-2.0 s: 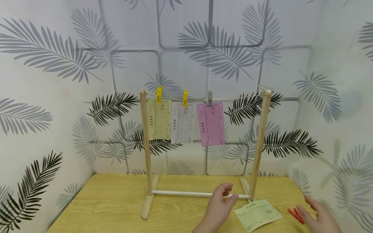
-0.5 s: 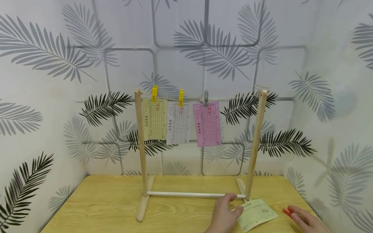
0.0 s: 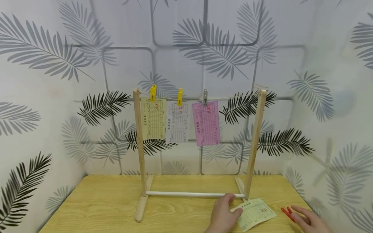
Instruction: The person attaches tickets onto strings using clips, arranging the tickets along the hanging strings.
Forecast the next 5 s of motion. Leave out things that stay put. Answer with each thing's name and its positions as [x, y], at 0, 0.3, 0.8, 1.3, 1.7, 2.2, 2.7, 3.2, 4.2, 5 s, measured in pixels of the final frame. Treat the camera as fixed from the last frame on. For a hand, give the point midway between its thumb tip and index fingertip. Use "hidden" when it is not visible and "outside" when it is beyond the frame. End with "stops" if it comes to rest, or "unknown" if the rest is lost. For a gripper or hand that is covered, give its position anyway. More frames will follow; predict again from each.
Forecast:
left hand: [237, 196] [237, 196] [238, 197] [239, 198] [239, 199] [240, 200] [243, 200] [244, 199] [238, 199] [237, 196]

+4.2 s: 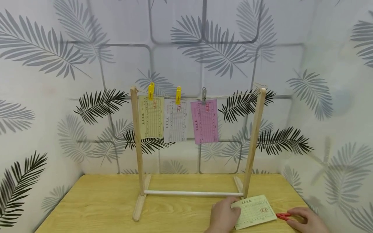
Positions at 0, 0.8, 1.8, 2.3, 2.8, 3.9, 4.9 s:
pale yellow paper ticket: [253, 212] [252, 206] [254, 200] [251, 192] [248, 182] [237, 162] [231, 146]
red plastic clip: [284, 216] [284, 216] hidden hidden hidden [289, 163] [275, 106]
left hand: [236, 197] [235, 194] [236, 189] [234, 184] [232, 179] [224, 164] [220, 151]

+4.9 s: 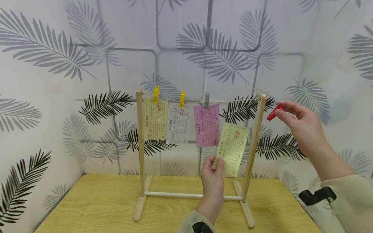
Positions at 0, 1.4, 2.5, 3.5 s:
pale yellow paper ticket: [231, 150] [230, 135] [236, 130] [237, 130]
red plastic clip: [274, 112] [249, 92] [245, 99] [244, 103]
left hand: [220, 154] [220, 141] [225, 136] [225, 137]
right hand: [269, 109] [244, 89] [240, 94] [239, 97]

